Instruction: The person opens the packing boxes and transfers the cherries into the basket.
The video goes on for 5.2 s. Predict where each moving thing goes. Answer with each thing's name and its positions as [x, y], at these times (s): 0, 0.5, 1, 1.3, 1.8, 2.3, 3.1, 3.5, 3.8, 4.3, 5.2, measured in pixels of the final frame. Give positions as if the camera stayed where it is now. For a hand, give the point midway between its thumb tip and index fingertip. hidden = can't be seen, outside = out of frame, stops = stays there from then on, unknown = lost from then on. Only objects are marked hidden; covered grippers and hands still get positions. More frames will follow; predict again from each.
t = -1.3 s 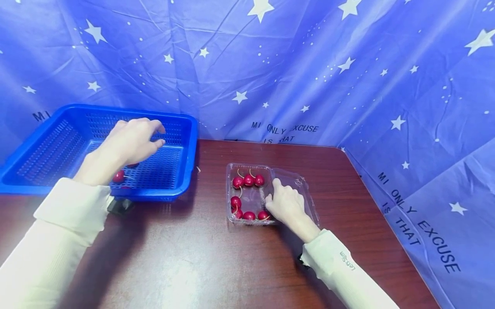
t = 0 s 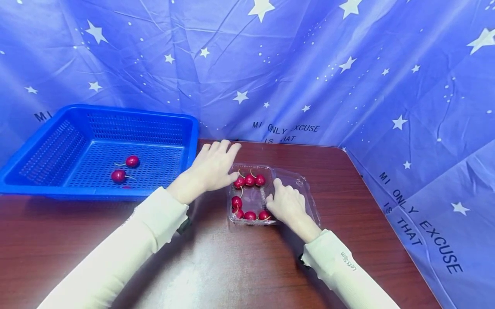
red cherry with stem: [239, 183] hidden hidden hidden hidden hidden hidden hidden hidden hidden [243, 174]
left hand: [245, 160] [257, 183] [258, 190] [258, 191] [256, 191] [257, 194] [256, 197] [260, 194] [262, 194] [263, 189] [254, 169]

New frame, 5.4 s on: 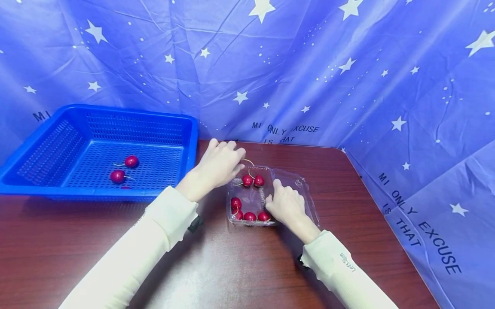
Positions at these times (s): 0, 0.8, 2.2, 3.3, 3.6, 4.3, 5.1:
red cherry with stem: [236, 168] [206, 138] [145, 143] hidden hidden [176, 174] [176, 174]
left hand: [248, 162] [218, 141] [156, 146] [138, 166] [139, 165] [143, 161] [162, 145]

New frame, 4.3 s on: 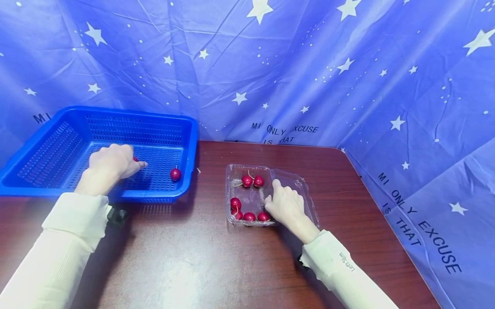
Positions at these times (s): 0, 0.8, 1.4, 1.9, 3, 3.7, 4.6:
left hand: [143, 163] [161, 146] [185, 140] [212, 149] [256, 185] [260, 189] [257, 192]

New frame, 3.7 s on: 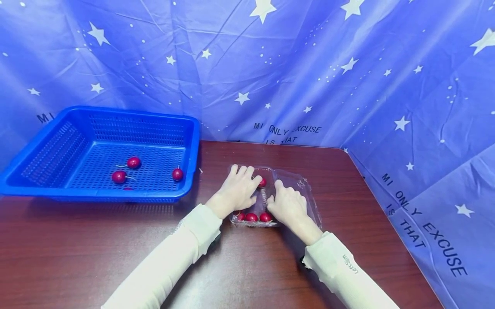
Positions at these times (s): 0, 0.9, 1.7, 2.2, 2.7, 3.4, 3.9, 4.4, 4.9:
red cherry with stem: hidden hidden hidden hidden hidden [249, 174] [244, 162] [229, 147] [210, 137]
left hand: [263, 189] [259, 193] [261, 194] [261, 192] [263, 190] [258, 175] [253, 162] [238, 147] [220, 139]

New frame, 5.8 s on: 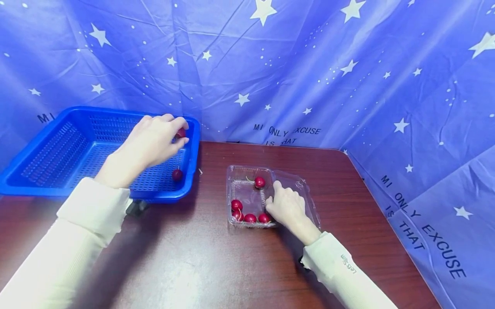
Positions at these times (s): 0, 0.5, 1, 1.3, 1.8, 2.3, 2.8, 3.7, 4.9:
red cherry with stem: [181, 132] [156, 133] [141, 144] [137, 152] [150, 151] [162, 149] [174, 149] stops
left hand: [191, 135] [167, 135] [150, 149] [144, 156] [141, 167] [140, 168] [144, 160] [158, 150] [209, 143]

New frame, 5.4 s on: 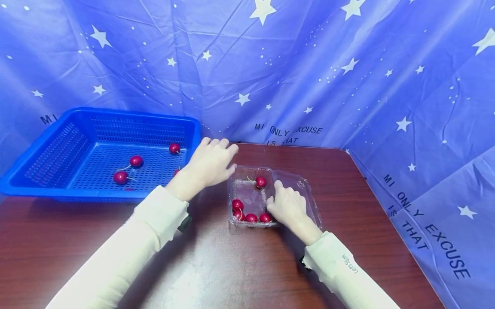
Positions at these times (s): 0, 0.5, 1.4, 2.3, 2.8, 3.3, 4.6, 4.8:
red cherry with stem: [261, 183] [261, 183] [261, 183] [260, 189] [259, 189] hidden [249, 177] [238, 168]
left hand: [240, 158] [258, 183] [269, 199] [264, 199] [265, 201] [265, 204] [259, 180] [250, 172]

